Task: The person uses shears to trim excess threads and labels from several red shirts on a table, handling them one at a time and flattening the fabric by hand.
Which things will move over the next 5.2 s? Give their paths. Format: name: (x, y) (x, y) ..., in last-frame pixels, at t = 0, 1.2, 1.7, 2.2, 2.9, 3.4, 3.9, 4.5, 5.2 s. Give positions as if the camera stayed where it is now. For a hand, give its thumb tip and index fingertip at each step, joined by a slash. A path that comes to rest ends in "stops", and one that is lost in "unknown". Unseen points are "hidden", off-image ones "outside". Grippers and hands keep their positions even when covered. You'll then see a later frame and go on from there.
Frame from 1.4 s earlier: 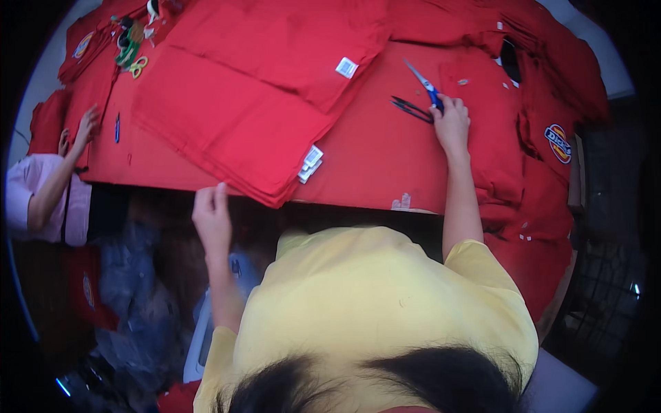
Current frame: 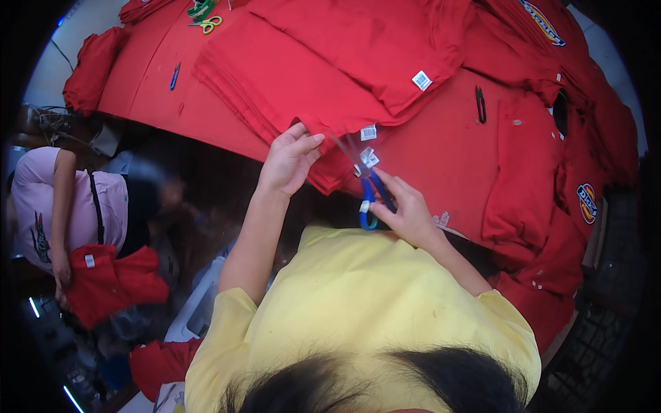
blue-handled shears: (364, 173) (358, 171) (356, 172) (352, 173) (349, 119) (319, 134) (295, 116) (292, 107) (288, 92)
red shirt: (299, 88) (300, 88) (299, 89) (298, 90) (297, 99) (289, 81) (284, 77) (280, 72) (279, 61)
left hand: (318, 136)/(322, 120) (329, 140)/(329, 127) (330, 148)/(331, 130) (320, 147)/(321, 130) (301, 157)/(311, 146) (269, 105)/(272, 105) (270, 102)/(272, 92) (270, 99)/(271, 82) (263, 88)/(267, 69)
right hand: (371, 205)/(375, 169) (368, 203)/(373, 166) (364, 202)/(366, 166) (364, 204)/(365, 170) (355, 150)/(353, 120) (329, 160)/(330, 135) (309, 140)/(313, 112) (308, 127)/(305, 102) (299, 112)/(303, 92)

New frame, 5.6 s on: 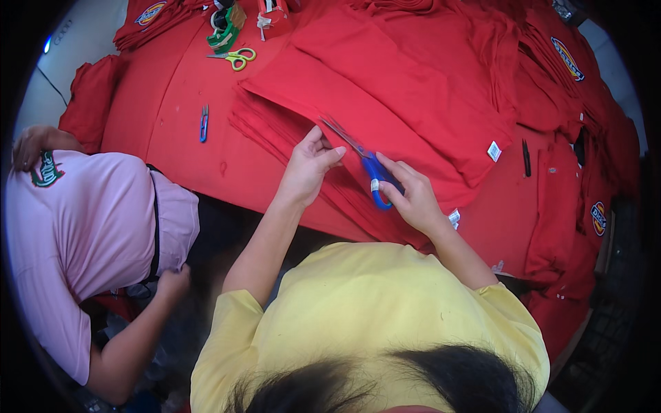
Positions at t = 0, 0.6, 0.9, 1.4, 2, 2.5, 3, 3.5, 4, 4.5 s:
blue-handled shears: (368, 158) (360, 147) (362, 147) (355, 140) (346, 131) (338, 120) (330, 104) (335, 105) (334, 102) (332, 95)
red shirt: (356, 119) (354, 114) (351, 113) (349, 110) (348, 107) (349, 105) (350, 96) (354, 97) (353, 96) (355, 91)
left hand: (343, 146)/(341, 125) (333, 136)/(332, 121) (330, 136)/(330, 121) (320, 127)/(318, 108) (311, 113)/(304, 96) (303, 107)/(296, 87) (295, 93)/(288, 74) (299, 96)/(291, 73) (308, 101)/(297, 76) (299, 91)/(293, 71)
right hand: (381, 185)/(381, 155) (377, 180)/(374, 148) (379, 179)/(375, 156) (374, 171)/(369, 154) (365, 162)/(357, 147) (356, 151)/(349, 129) (347, 136)/(342, 111) (353, 145)/(349, 111) (351, 135)/(345, 108) (347, 130)/(342, 100)

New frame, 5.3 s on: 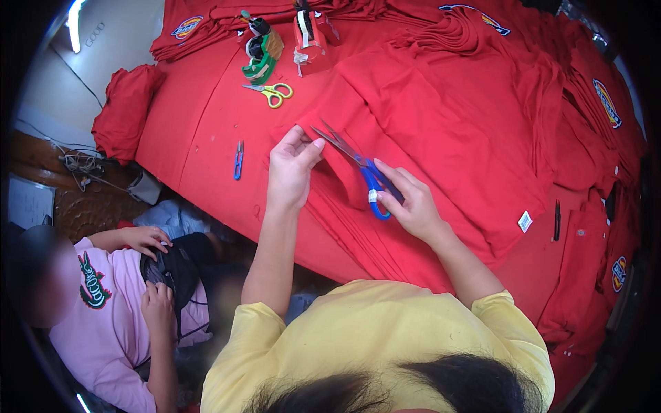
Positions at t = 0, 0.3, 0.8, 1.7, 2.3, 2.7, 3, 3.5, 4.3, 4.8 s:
blue-handled shears: (366, 165) (365, 160) (379, 120) (548, 244) (531, 273) stops
red shirt: (393, 155) (393, 153) (410, 171) (394, 199) (400, 213) (391, 215) (389, 212) (399, 214) (416, 235) (409, 232)
left hand: (320, 139)/(320, 122) (330, 147)/(327, 126) (355, 163)/(344, 128) (310, 147)/(305, 138) (378, 178)/(376, 167) (274, 200)/(265, 190) (342, 203)/(343, 180) (350, 231)/(344, 198) (365, 269)/(387, 263) (339, 245)/(350, 229)
right hand: (379, 195)/(379, 160) (382, 187)/(377, 155) (374, 157)/(384, 122) (543, 264)/(550, 253) (412, 299)/(421, 288) (435, 311)/(439, 306) (438, 316)/(445, 312) (472, 313)/(467, 287) (426, 277)/(428, 272) (431, 289)/(438, 284)

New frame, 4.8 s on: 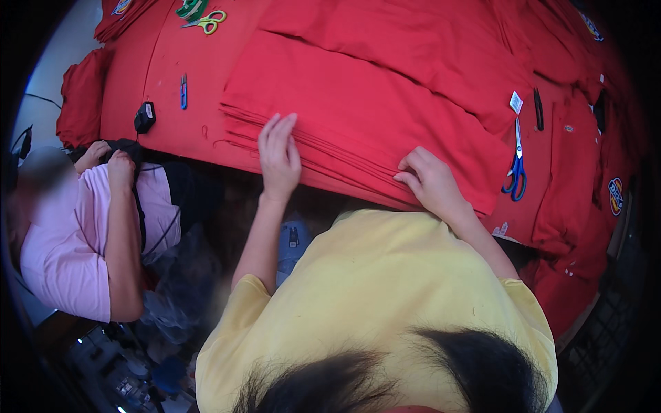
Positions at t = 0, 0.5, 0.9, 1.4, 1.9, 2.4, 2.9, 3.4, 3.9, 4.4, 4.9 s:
red shirt: (362, 112) (356, 98) (360, 94) (386, 121) (373, 112) (302, 90) (288, 86) (315, 87) (336, 94) stops
small white sticker: hidden hidden hidden hidden hidden hidden outside outside (336, 92) (331, 93) (307, 101)
left hand: (289, 140)/(295, 118) (285, 101)/(283, 99) (286, 98)/(283, 94) (263, 103)/(273, 101) (292, 102)/(293, 92) (311, 109)/(321, 104) (320, 110)/(326, 117) (298, 98)/(316, 93) (273, 98)/(304, 89) (280, 102)/(302, 92) (278, 102)/(299, 93)
right hand: (401, 177)/(408, 170) (429, 104)/(438, 107) (425, 118)/(431, 118) (596, 112)/(592, 107) outside outside outside outside (336, 88)/(340, 77) (330, 88)/(331, 82) (309, 99)/(313, 94)

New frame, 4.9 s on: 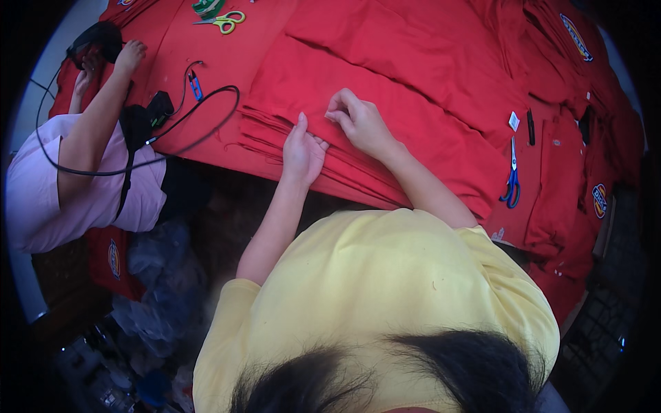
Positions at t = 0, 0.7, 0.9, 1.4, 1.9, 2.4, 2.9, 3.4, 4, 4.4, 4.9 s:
blue-handled shears: (513, 174) (513, 174) (513, 174) (513, 174) (513, 174) (510, 174) (524, 188) (527, 180) (480, 204) (492, 214) (479, 224)
red shirt: (367, 108) (361, 107) (358, 108) (382, 120) (390, 120) (431, 75) stops
red shirt: hidden hidden hidden hidden (384, 184) (384, 184) (400, 150) (421, 156) (417, 146) (437, 151) (440, 153)
small white sticker: (329, 115) (333, 115) (330, 116) (323, 117) (307, 86) hidden hidden hidden hidden hidden hidden
left hand: (300, 113)/(319, 106) (324, 109)/(325, 110) (330, 111)/(330, 115) (239, 80)/(225, 87) (208, 34)/(213, 28) (364, 156)/(350, 126) (351, 165)/(333, 167) (281, 94)/(297, 103) (432, 177)/(418, 178) (450, 193)/(446, 177) (459, 199)/(455, 177)
right hand: (333, 113)/(337, 108) (345, 103)/(349, 106) (339, 111)/(345, 107) (485, 165)/(484, 153) (514, 180)/(509, 176) (505, 198)/(516, 181) (519, 212)/(524, 189) (523, 208)/(526, 177) (493, 229)/(483, 203) (506, 239)/(493, 217) (506, 227)/(478, 228)

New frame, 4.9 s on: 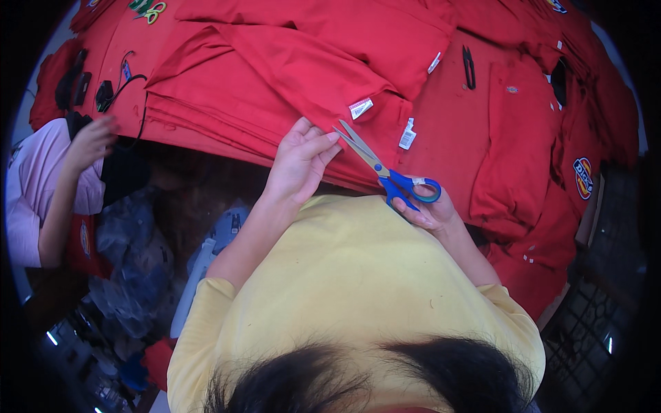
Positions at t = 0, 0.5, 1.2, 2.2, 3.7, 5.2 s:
blue-handled shears: (384, 173) (381, 178) (376, 155) (368, 157) (346, 104) (285, 117)
red shirt: (294, 81) (293, 79) (290, 78) (284, 77) (266, 78) (232, 77)
left hand: (332, 133)/(330, 110) (333, 136)/(327, 111) (319, 127)/(319, 110) (320, 128)/(317, 107) (309, 124)/(317, 122) (239, 108)/(236, 94)
right hand: (421, 176)/(382, 179) (410, 183)/(383, 185) (397, 185)/(394, 149) (386, 186)/(381, 155) (355, 143)/(356, 101) (312, 139)/(303, 110)

